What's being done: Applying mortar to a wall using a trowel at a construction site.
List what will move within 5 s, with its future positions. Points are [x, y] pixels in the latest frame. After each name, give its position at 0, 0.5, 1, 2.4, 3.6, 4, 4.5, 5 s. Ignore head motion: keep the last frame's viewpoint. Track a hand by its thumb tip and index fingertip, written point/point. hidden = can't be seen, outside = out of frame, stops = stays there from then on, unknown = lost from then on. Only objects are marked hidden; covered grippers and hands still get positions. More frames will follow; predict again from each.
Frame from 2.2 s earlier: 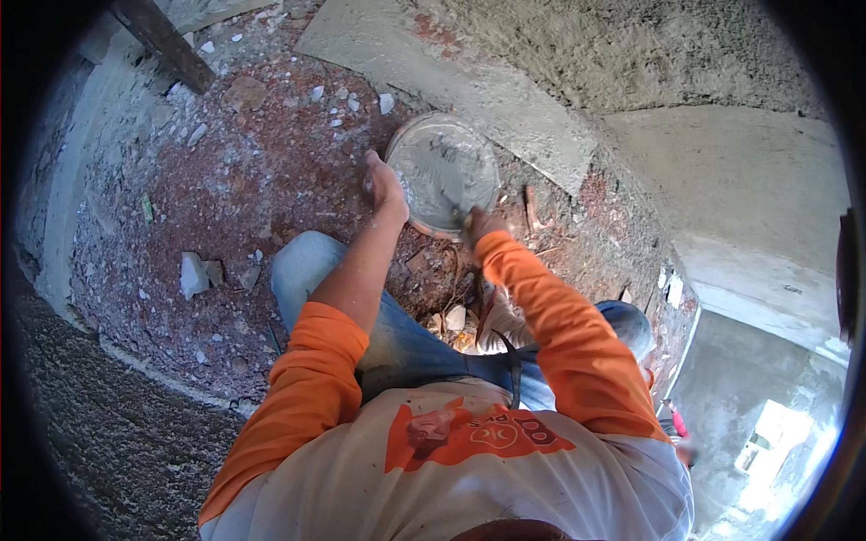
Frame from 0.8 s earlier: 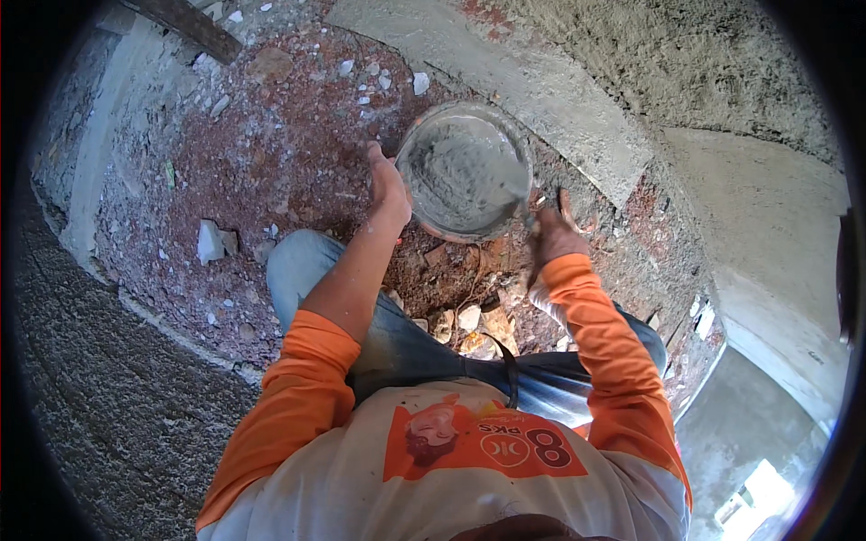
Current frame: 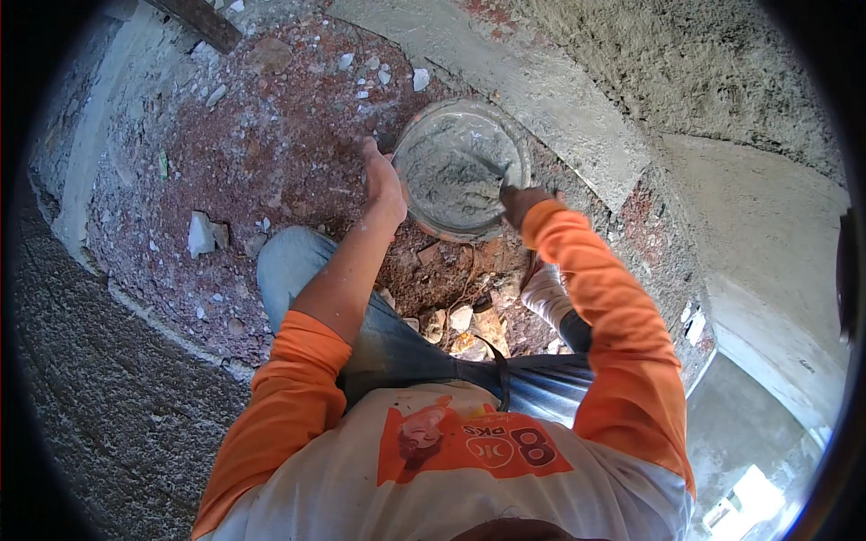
metal trowel with wooden handle: [489, 170] [560, 165] [492, 186] [564, 55] [554, 137] [614, 48] [505, 177] [512, 125]
left hand: [366, 137]/[399, 154] [366, 135]/[395, 151] [371, 137]/[400, 152] [371, 189]/[389, 180] [368, 178]/[397, 166] [382, 172]/[410, 158] [380, 174]/[418, 158] [370, 181]/[409, 163]
right hand: [509, 206]/[514, 195] [603, 215]/[598, 212] [523, 231]/[519, 221] [613, 92]/[597, 77] [607, 127]/[595, 130] [638, 93]/[634, 86] [541, 200]/[543, 185] [573, 148]/[582, 135]

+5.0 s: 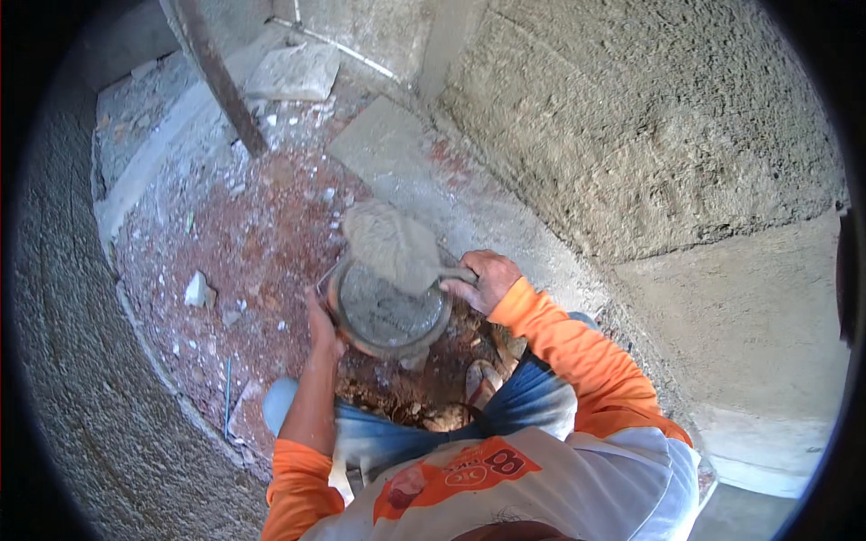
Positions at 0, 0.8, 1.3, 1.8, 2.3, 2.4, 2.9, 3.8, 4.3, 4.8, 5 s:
metal trowel with wooden handle: [405, 257] [430, 282] [434, 293] [476, 166] [440, 247] [432, 271] [426, 289] [451, 75] [465, 31] outside [405, 150]
right hand: [459, 277]/[474, 265] [471, 306]/[472, 287] [464, 315]/[474, 303] [527, 176]/[527, 182] [495, 255]/[487, 249] [470, 293]/[468, 278] [461, 307]/[468, 296] [487, 93]/[494, 93] [503, 48]/[520, 38] outside [528, 195]/[530, 175]

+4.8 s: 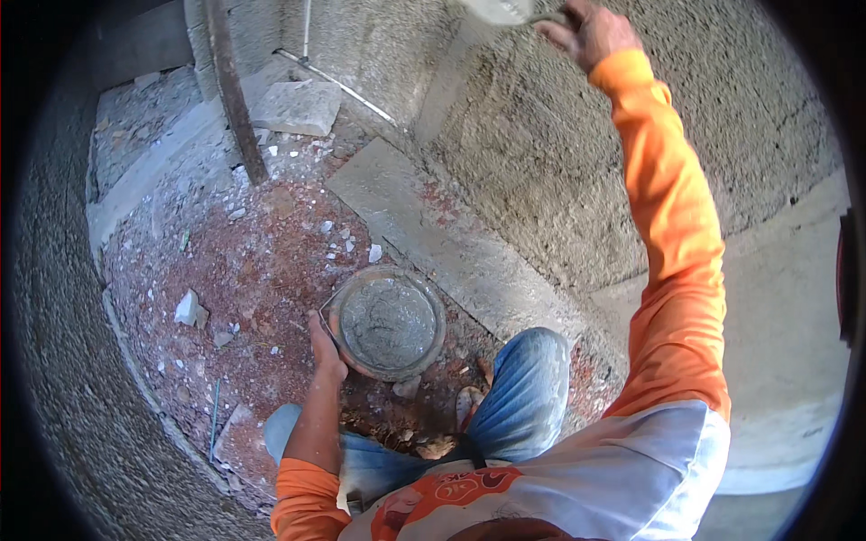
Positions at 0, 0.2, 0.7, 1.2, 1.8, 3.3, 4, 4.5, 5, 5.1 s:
metal trowel with wooden handle: [503, 11] [439, 174] [528, 189] [416, 343] [408, 327] [412, 324] [468, 330] [666, 248] [628, 494] [612, 519]
left hand: [311, 313]/[333, 315] [304, 313]/[330, 322] [311, 308]/[329, 316] [325, 317]/[342, 325] [287, 317]/[300, 317] [263, 309]/[280, 287] [266, 343]/[277, 335] [331, 389]/[323, 388] [451, 32]/[432, 38] [455, 35]/[439, 41]
right hand: [543, 30]/[566, 22] [533, 210]/[532, 197] [541, 226]/[539, 227] [443, 356]/[444, 348] [431, 349]/[440, 336] [449, 348]/[449, 333] [538, 325]/[535, 326] [685, 289]/[690, 300] [632, 487]/[631, 481] [613, 537]/outside

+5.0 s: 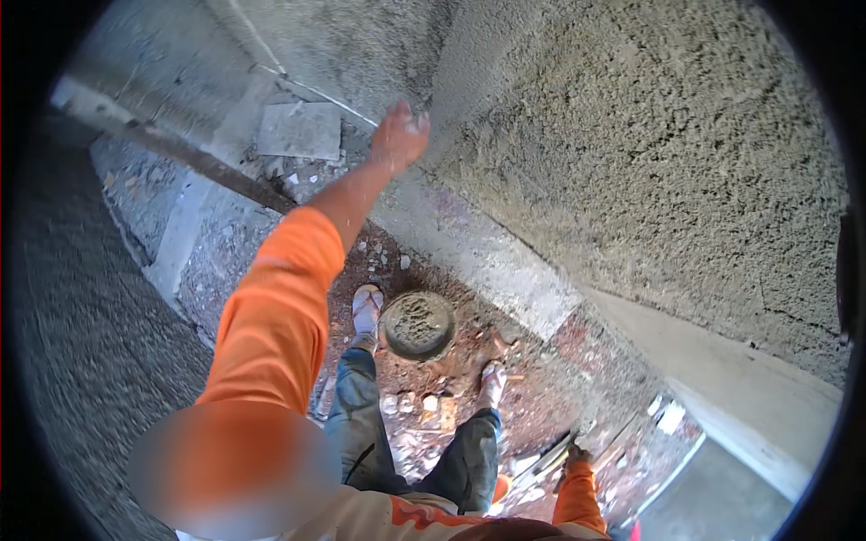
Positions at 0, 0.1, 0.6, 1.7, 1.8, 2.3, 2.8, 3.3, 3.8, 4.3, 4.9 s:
metal trowel with wooden handle: [566, 450] [552, 463] [491, 469] [522, 378] [525, 367] [569, 439] [586, 372] [445, 304] [441, 324] [432, 332] [530, 256]
left hand: [422, 114]/[404, 114] [429, 106]/[414, 106] [430, 105]/[418, 108] [291, 366]/[293, 369] [301, 366]/[303, 365] [416, 434]/[411, 420] [347, 501]/[345, 507] [378, 356]/[383, 357] [382, 340]/[396, 336] [368, 333]/[378, 325] [376, 327]/[375, 322]
right hand: [568, 448]/[572, 442] [547, 476]/[549, 477] [480, 494]/[476, 503] [516, 414]/[518, 416] [522, 405]/[523, 408] [563, 458]/[563, 458] [589, 391]/[593, 398] [476, 323]/[472, 311] [462, 340]/[461, 324] [467, 344]/[468, 327] [535, 280]/[537, 272]

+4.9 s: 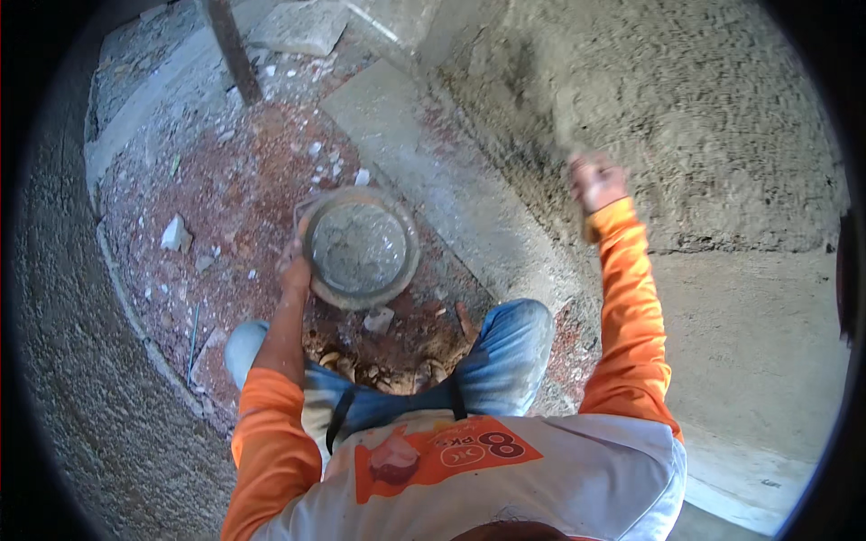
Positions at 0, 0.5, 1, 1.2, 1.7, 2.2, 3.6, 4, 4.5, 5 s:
metal trowel with wooden handle: [563, 124] [388, 266] [386, 254] [504, 148] [406, 215] [400, 238] [392, 265] [395, 222] [624, 0] [409, 221]
left hand: [297, 244]/[298, 244] [306, 225]/[312, 224] [300, 234]/[302, 230] [298, 235]/[299, 232] [314, 228]/[314, 224] [315, 230]/[315, 226] [324, 225]/[321, 220] [318, 228]/[317, 224] [309, 233]/[308, 229] [316, 228]/[316, 225]
right hand: [569, 159]/[567, 161] [417, 290]/[421, 276] [447, 270]/[457, 255] [547, 186]/[539, 190] [447, 234]/[449, 223] [420, 267]/[433, 257] [421, 288]/[427, 275] [425, 246]/[438, 235] [648, 57]/[642, 71] [435, 249]/[439, 237]

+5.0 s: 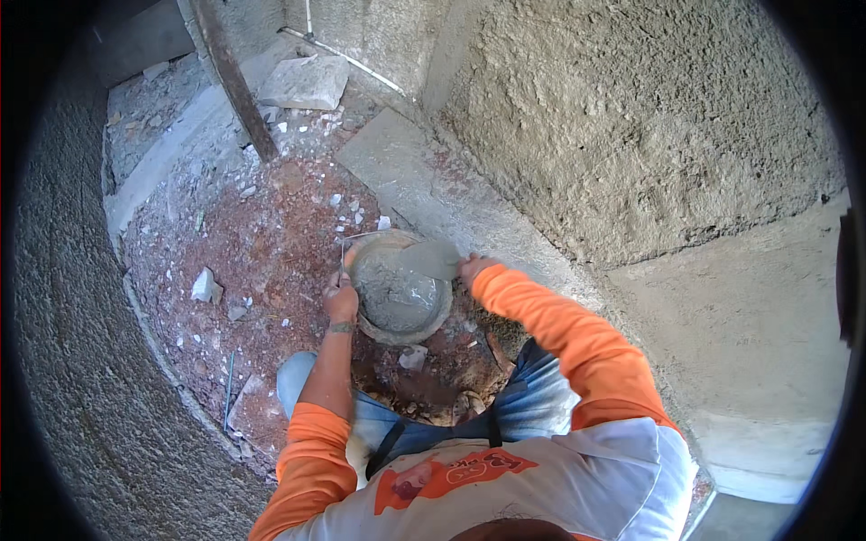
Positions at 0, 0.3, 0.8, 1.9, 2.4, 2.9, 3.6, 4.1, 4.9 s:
metal trowel with wooden handle: [433, 260] [417, 299] [425, 281] [427, 315] [403, 316] [390, 319] [410, 253] [315, 372] [417, 259]
left hand: [346, 274]/[345, 272] [356, 271]/[355, 269] [344, 272]/[347, 270] [335, 249]/[341, 248] [353, 273]/[348, 259] [309, 276]/[304, 273] [301, 290]/[287, 275] [262, 307]/[259, 300] [268, 335]/[261, 334]
right hand: [460, 283]/[462, 272] [440, 329]/[437, 320] [451, 301]/[462, 292] [478, 326]/[488, 319] [447, 335]/[454, 323] [434, 331]/[443, 322] [421, 281]/[436, 295] [367, 376]/[378, 363] [449, 280]/[445, 266]

